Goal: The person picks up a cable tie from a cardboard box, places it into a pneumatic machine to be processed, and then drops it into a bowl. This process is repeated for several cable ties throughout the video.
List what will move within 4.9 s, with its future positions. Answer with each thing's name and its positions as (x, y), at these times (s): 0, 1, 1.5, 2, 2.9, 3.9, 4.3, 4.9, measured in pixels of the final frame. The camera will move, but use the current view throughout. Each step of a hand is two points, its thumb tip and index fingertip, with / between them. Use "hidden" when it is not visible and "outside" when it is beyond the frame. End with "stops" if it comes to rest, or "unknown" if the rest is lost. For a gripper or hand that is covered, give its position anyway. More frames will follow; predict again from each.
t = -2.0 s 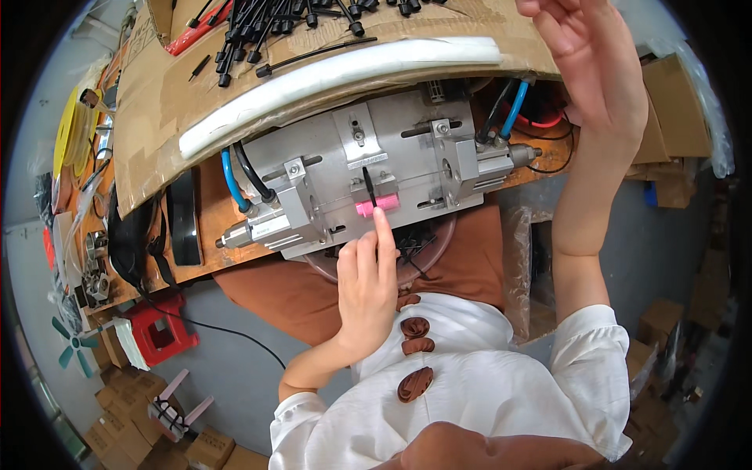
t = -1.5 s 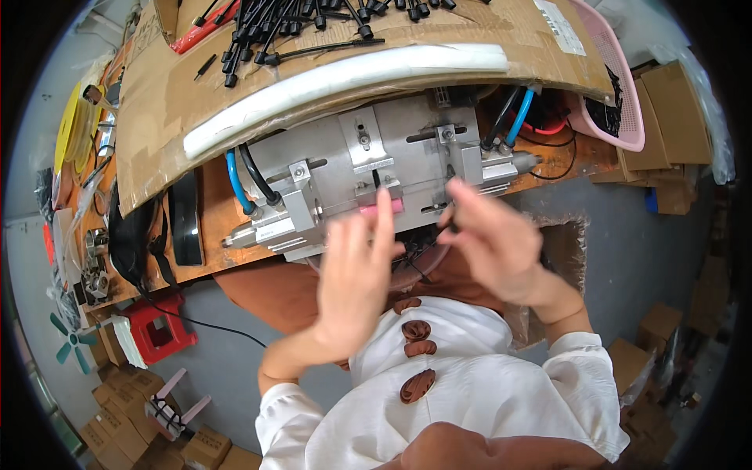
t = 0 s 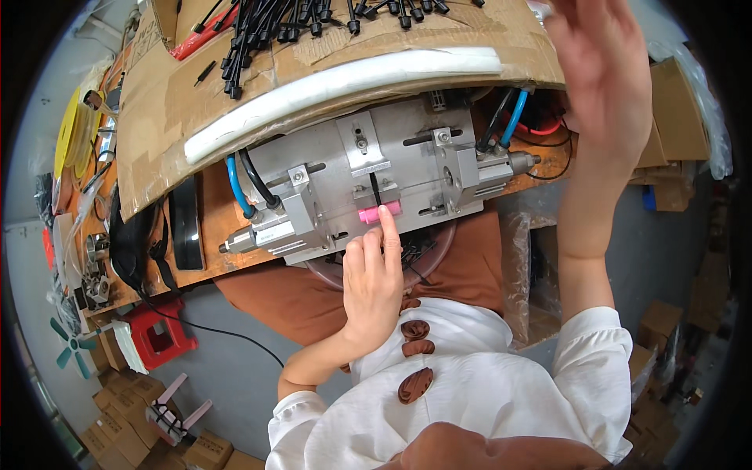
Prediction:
black cable tie: hidden hidden (235, 96) (379, 197) hidden hidden hidden hidden
black cable tie: hidden hidden hidden hidden (310, 16) (376, 197) (388, 229) hidden
black cable tie: hidden hidden hidden hidden hidden (567, 11) (426, 188) (383, 197)
left hand: (379, 255)/(380, 209) (318, 15)/outside (283, 93)/(289, 58) (387, 252)/(385, 206) (298, 49)/(304, 30) (384, 254)/(381, 208) (370, 208)/(379, 146) (308, 86)/(327, 50)
right hand: (578, 14)/outside (388, 40)/(355, 19) outside unknown

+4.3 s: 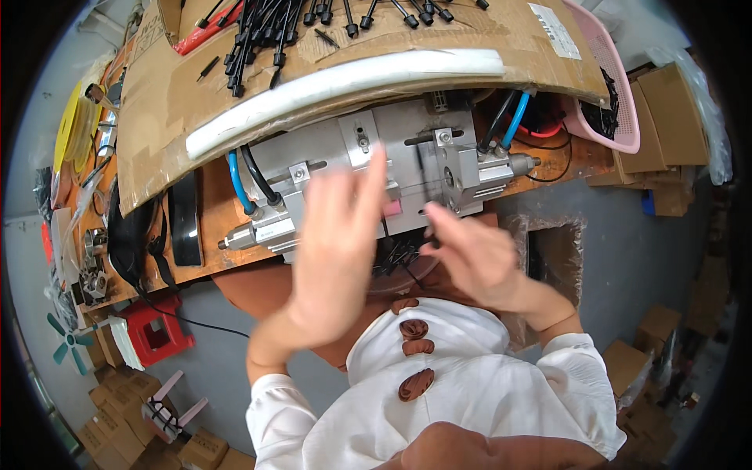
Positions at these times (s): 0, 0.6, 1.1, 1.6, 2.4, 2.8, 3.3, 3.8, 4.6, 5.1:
black cable tie: (424, 188) (380, 197) hidden hidden hidden hidden hidden hidden hidden hidden
black cable tie: hidden hidden hidden hidden hidden (496, 44) (373, 201) (382, 218) (382, 218) hidden
black cable tie: hidden hidden hidden hidden hidden hidden (292, 39) (219, 3) (358, 195) (372, 195)
left hand: (367, 207)/(377, 145) (306, 85)/(325, 48) (379, 260)/(380, 207) (338, 25)/(344, 7) (376, 270)/(375, 217) (378, 254)/(377, 205) (303, 16)/(305, 8) (227, 11)/outside (370, 254)/(363, 209) (383, 245)/(378, 194)
right hand: (430, 244)/(432, 205) (401, 232)/(384, 193) outside (410, 259)/(389, 223) outside (468, 126)/(472, 98) (388, 256)/(377, 211) (408, 35)/(398, 16) outside (462, 182)/(467, 135)

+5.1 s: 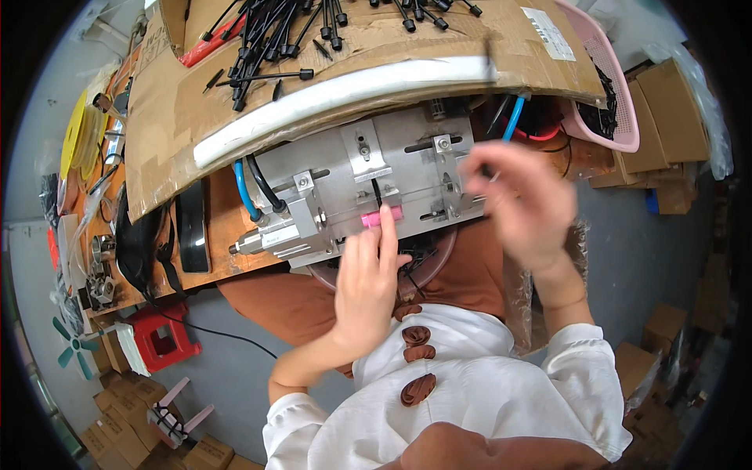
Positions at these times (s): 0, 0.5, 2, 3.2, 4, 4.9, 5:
black cable tie: (489, 94) (380, 206) hidden hidden hidden hidden hidden
black cable tie: (268, 78) (306, 84) hidden hidden hidden hidden hidden
black cable tie: hidden hidden hidden (390, 207) (389, 223) hidden hidden
black cable tie: hidden hidden hidden (272, 61) (306, 133) hidden hidden
black cable tie: hidden hidden hidden hidden hidden (400, 205) (382, 209)
left hand: (390, 249)/(385, 199) (325, 93)/(305, 85) (255, 58)/(262, 41) (270, 73)/(282, 50) (335, 215)/(318, 153) (248, 97)/(251, 80) (249, 91)/(251, 79)
right hand: (466, 186)/(470, 140) (393, 263)/(383, 216) (401, 253)/(382, 208) (412, 262)/(403, 226) (427, 31)/(427, 4) (404, 266)/(403, 232) (396, 264)/(391, 224)

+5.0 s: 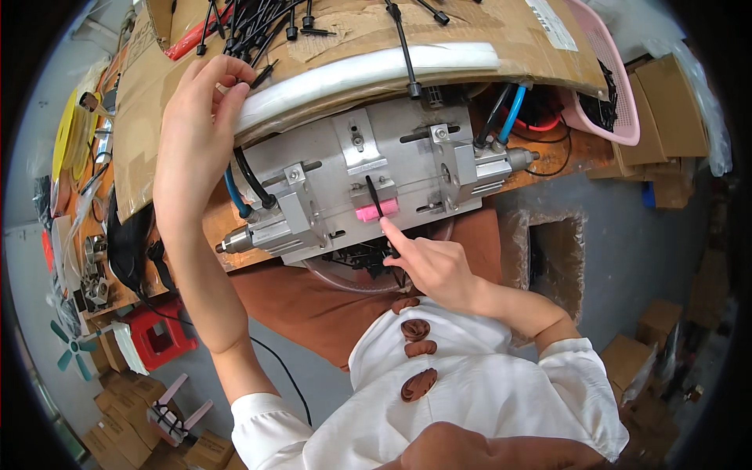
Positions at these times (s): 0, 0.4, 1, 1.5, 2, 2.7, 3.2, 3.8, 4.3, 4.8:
black cable tie: (404, 49) (404, 49) (419, 145) (464, 125) (529, 80) (377, 197) hidden hidden hidden hidden
black cable tie: hidden hidden (212, 33) (270, 165) (374, 197) hidden hidden hidden hidden hidden
black cable tie: hidden hidden hidden hidden hidden hidden hidden (242, 49) (256, 35) (231, 66)
black cable tie: hidden hidden hidden hidden hidden hidden hidden outside (312, 13) outside
left hand: (238, 85)/(240, 72) (242, 96)/(246, 82) (179, 64)/(204, 44) (306, 236)/(283, 170) (379, 257)/(380, 208) (362, 278)/(355, 231) (164, 112)/(163, 91) (206, 80)/(207, 62) (244, 83)/(243, 69) (231, 134)/(226, 109)
right hand: (392, 258)/(386, 218) (394, 253)/(381, 209) (449, 135)/(448, 117) (462, 144)/(446, 128) (546, 160)/(538, 132) (388, 254)/(377, 210) (211, 87)/(206, 55) outside (321, 12)/(312, 6) outside

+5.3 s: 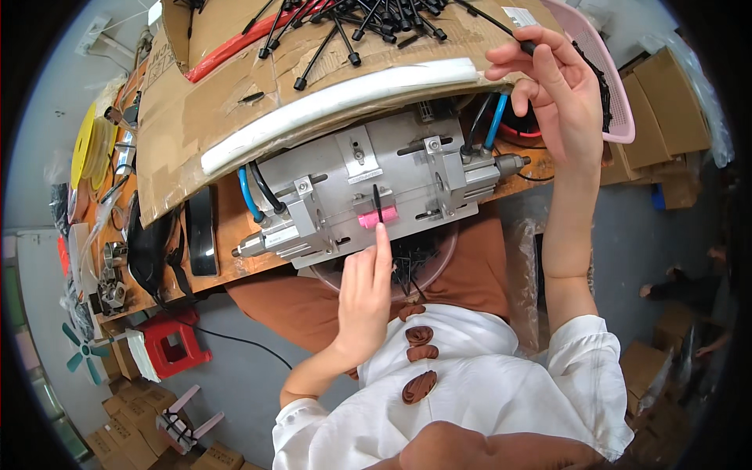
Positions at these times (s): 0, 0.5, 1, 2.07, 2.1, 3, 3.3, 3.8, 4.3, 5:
black cable tie: (491, 21) (501, 93) (378, 208) hidden hidden hidden hidden hidden hidden hidden
black cable tie: (317, 56) (317, 56) (315, 56) (396, 242) (396, 242) hidden hidden hidden hidden hidden
black cable tie: (343, 35) (343, 35) (343, 35) (408, 204) (401, 208) (369, 213) (382, 225) hidden hidden hidden
black cable tie: hidden hidden hidden hidden hidden (198, 97) (313, 200) (377, 204) hidden hidden
black cable tie: hidden hidden hidden hidden hidden hidden hidden hidden (297, 14) (323, 182)
left hand: (377, 271)/(379, 223) (381, 264)/(379, 216) (298, 93)/(303, 80) (305, 127)/(306, 89) (290, 105)/(291, 73) (203, 111)/(202, 62) (341, 256)/(327, 203) (387, 257)/(384, 212) (271, 54)/(278, 36) (352, 252)/(336, 195)
right hand: (547, 52)/(515, 31) (500, 162)/(501, 130) (393, 262)/(380, 218) (413, 261)/(408, 236) (409, 263)/(402, 234) (403, 280)/(400, 224) (447, 256)/(458, 208) (450, 243)/(457, 197) (386, 37)/(375, 21) (317, 43)/(318, 45)

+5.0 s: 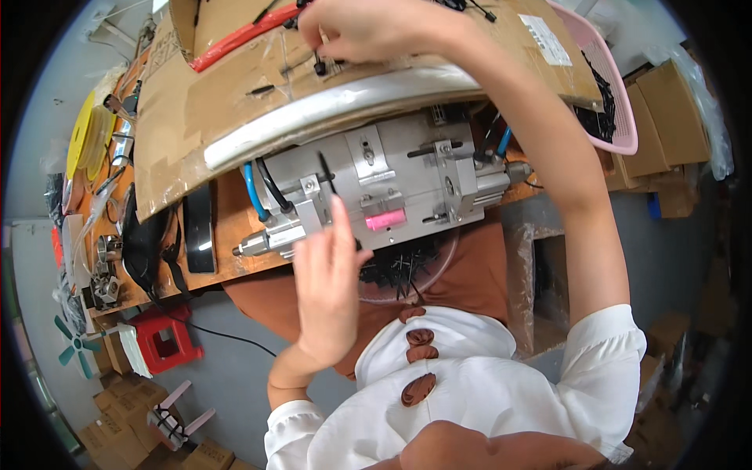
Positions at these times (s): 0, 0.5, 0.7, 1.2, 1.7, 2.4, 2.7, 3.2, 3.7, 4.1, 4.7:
black cable tie: (330, 182) (385, 205) (380, 205) hidden hidden hidden hidden hidden hidden hidden hidden
black cable tie: (317, 59) (550, 7) (501, 115) (383, 214) hidden hidden hidden hidden hidden hidden hidden
black cable tie: hidden (320, 40) (320, 40) (306, 43) (382, 207) hidden hidden hidden hidden hidden hidden
black cable tie: hidden (325, 41) (325, 41) (325, 41) (357, 129) (386, 215) (384, 210) (386, 222) hidden hidden hidden
black cable tie: hidden hidden hidden hidden hidden (331, 63) (325, 73) (322, 83) (378, 209) (379, 211) hidden
black cable tie: hidden hidden hidden hidden hidden (353, 60) (353, 60) (356, 67) (491, 44) (508, 99) (384, 208)
left hand: (357, 255)/(345, 197) (393, 262)/(391, 215) (381, 255)/(382, 203) (312, 80)/(310, 60) (387, 270)/(385, 220) (295, 76)/(303, 58) (289, 102)/(298, 89) (287, 119)/(301, 100) (393, 263)/(385, 222) (392, 261)/(384, 221) (370, 272)/(352, 228)
right hand: (332, 38)/(331, 41) (565, 25)/outside (473, 203)/(489, 167) (400, 266)/(386, 226) (336, 36)/(331, 29) (405, 269)/(393, 229) (399, 262)/(386, 220) (383, 50)/(377, 31) (490, 57)/(479, 38) (481, 180)/(494, 141) (400, 264)/(386, 219)

